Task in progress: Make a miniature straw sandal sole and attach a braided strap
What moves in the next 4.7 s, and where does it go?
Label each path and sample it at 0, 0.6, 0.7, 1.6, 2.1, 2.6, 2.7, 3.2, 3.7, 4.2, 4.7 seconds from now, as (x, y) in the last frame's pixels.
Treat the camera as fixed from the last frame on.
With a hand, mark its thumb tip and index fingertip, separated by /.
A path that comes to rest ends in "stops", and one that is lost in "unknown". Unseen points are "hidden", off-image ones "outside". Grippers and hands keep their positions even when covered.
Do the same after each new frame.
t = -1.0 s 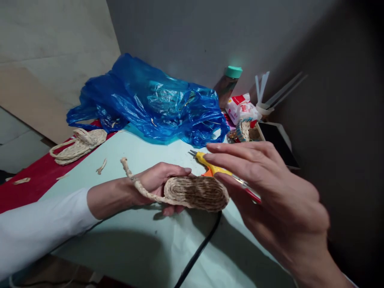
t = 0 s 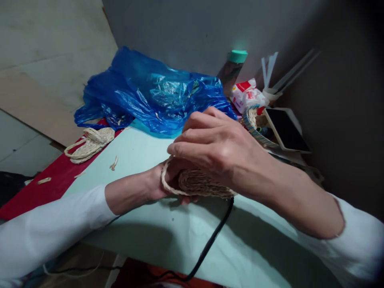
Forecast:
woven straw sandal sole with braided tail: (204, 184) (209, 182) (208, 182) (207, 182) (209, 185) (215, 182) (215, 181) (217, 178) (214, 178) (212, 177) (208, 173)
left hand: (200, 163)/(210, 170) (203, 165)/(215, 179) (202, 165)/(215, 178) (207, 159)/(216, 174) (212, 174)/(218, 176) (208, 169)/(218, 162) (208, 166)/(217, 161) (195, 159)/(205, 154) (199, 165)/(205, 168) (198, 163)/(202, 166) (195, 161)/(209, 161)
right hand: (176, 158)/(180, 162) (214, 165)/(209, 172) (215, 166)/(209, 171) (213, 165)/(210, 171) (218, 165)/(210, 170) (223, 164)/(214, 170) (223, 163)/(215, 171) (224, 160)/(218, 168) (223, 160)/(217, 166) (222, 160)/(215, 166) (219, 160)/(212, 160)

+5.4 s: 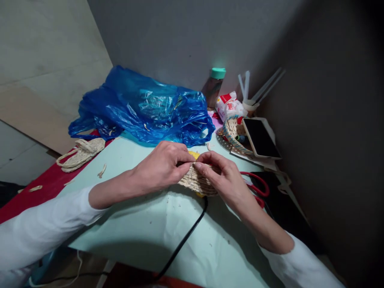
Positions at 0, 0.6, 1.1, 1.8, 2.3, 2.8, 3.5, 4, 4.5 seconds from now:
woven straw sandal sole with braided tail: (196, 179) (208, 164) (210, 159) (201, 163) (199, 164) (206, 162) (195, 167) (191, 170) (189, 172)
left hand: (190, 162)/(197, 170) (187, 105)/(190, 108) (172, 138)/(174, 139) (175, 148)/(189, 141) (176, 144)/(188, 135) (194, 162)/(204, 151) (193, 169)/(203, 154) (189, 167)/(197, 137) (185, 177)/(192, 148)
right hand: (197, 165)/(199, 169) (217, 151)/(219, 157) (221, 148)/(222, 155) (211, 154)/(214, 161) (208, 156)/(212, 163) (217, 151)/(219, 159) (210, 161)/(204, 158) (205, 167)/(198, 163) (202, 168)/(197, 166)

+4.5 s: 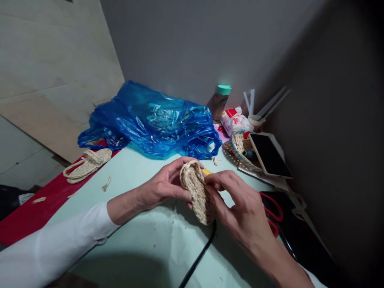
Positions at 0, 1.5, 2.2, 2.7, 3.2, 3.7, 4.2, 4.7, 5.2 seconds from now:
woven straw sandal sole with braided tail: (198, 193) (201, 209) (199, 211) (196, 219) (197, 222) (191, 238) (197, 242) (199, 240) (198, 238)
red-handled scissors: (271, 210) (254, 207) (274, 204) (274, 193) (284, 213) (195, 187) (193, 188) (198, 191) (254, 179)
left hand: (195, 200)/(202, 167) (197, 184)/(199, 190) (194, 183)/(196, 188) (196, 183)/(197, 186) (190, 174)/(188, 171) (184, 178)/(179, 166) (185, 178)/(181, 169) (189, 180)/(182, 173) (195, 188)/(196, 190)
right hand: (212, 188)/(206, 186) (268, 195)/(260, 195) (276, 219)/(278, 207) (275, 207)/(276, 191) (248, 215)/(261, 192) (183, 199)/(194, 183) (188, 194)/(192, 188) (203, 198)/(198, 198) (252, 189)/(260, 188)

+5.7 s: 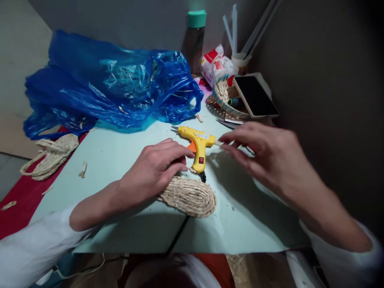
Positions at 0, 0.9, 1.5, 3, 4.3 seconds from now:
woven straw sandal sole with braided tail: (186, 196) (177, 203) (187, 213) (184, 188) (181, 163)
left hand: (184, 163)/(194, 161) (146, 204)/(161, 174) (155, 187)/(168, 180) (175, 149)/(182, 159) (182, 169)/(186, 134)
right hand: (224, 149)/(220, 148) (184, 178)/(182, 184) (186, 180)/(182, 186) (197, 173)/(195, 181) (202, 163)/(200, 158)

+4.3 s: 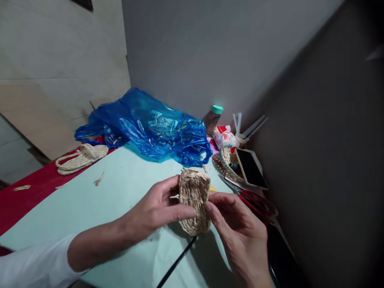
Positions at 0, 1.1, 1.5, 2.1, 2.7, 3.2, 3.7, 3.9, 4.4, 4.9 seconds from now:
woven straw sandal sole with braided tail: (194, 201) (185, 204) (184, 206) (185, 205) (193, 210) (193, 215) (196, 212) (197, 214) (198, 226) (196, 223)
left hand: (200, 205)/(202, 181) (195, 204)/(196, 195) (194, 206)/(193, 201) (197, 204)/(196, 194) (182, 186)/(190, 177) (186, 195)/(197, 197) (180, 186)/(189, 174) (164, 161)/(175, 161) (191, 199)/(199, 203) (190, 204)/(191, 206)
right hand: (208, 207)/(208, 202) (201, 209)/(195, 204) (202, 214)/(195, 206) (201, 208)/(199, 199) (204, 208)/(198, 206) (201, 209)/(193, 208) (206, 206)/(201, 204) (207, 206)/(201, 203) (202, 209)/(195, 215) (202, 209)/(192, 213)

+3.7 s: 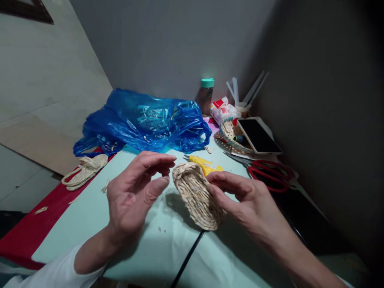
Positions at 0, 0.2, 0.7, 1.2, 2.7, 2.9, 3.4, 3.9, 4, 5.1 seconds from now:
woven straw sandal sole with braided tail: (199, 196) (201, 198) (202, 211) (202, 207) (195, 188) (188, 175) (176, 157) (188, 160) (191, 160) (159, 158)
left hand: (166, 175)/(173, 159) (143, 153)/(156, 149) (189, 184)/(199, 187) (192, 189)/(193, 192) (181, 180)/(183, 180) (177, 165)/(172, 165) (167, 150)/(161, 153) (178, 156)/(173, 158) (180, 157)/(175, 159) (155, 153)/(149, 153)
right hand: (208, 188)/(203, 187) (209, 187)/(204, 186) (204, 192)/(198, 200) (205, 191)/(196, 198) (241, 155)/(240, 153) (242, 149)/(243, 144) (228, 154)/(223, 157) (182, 182)/(185, 197) (182, 181)/(186, 202) (226, 161)/(220, 168)

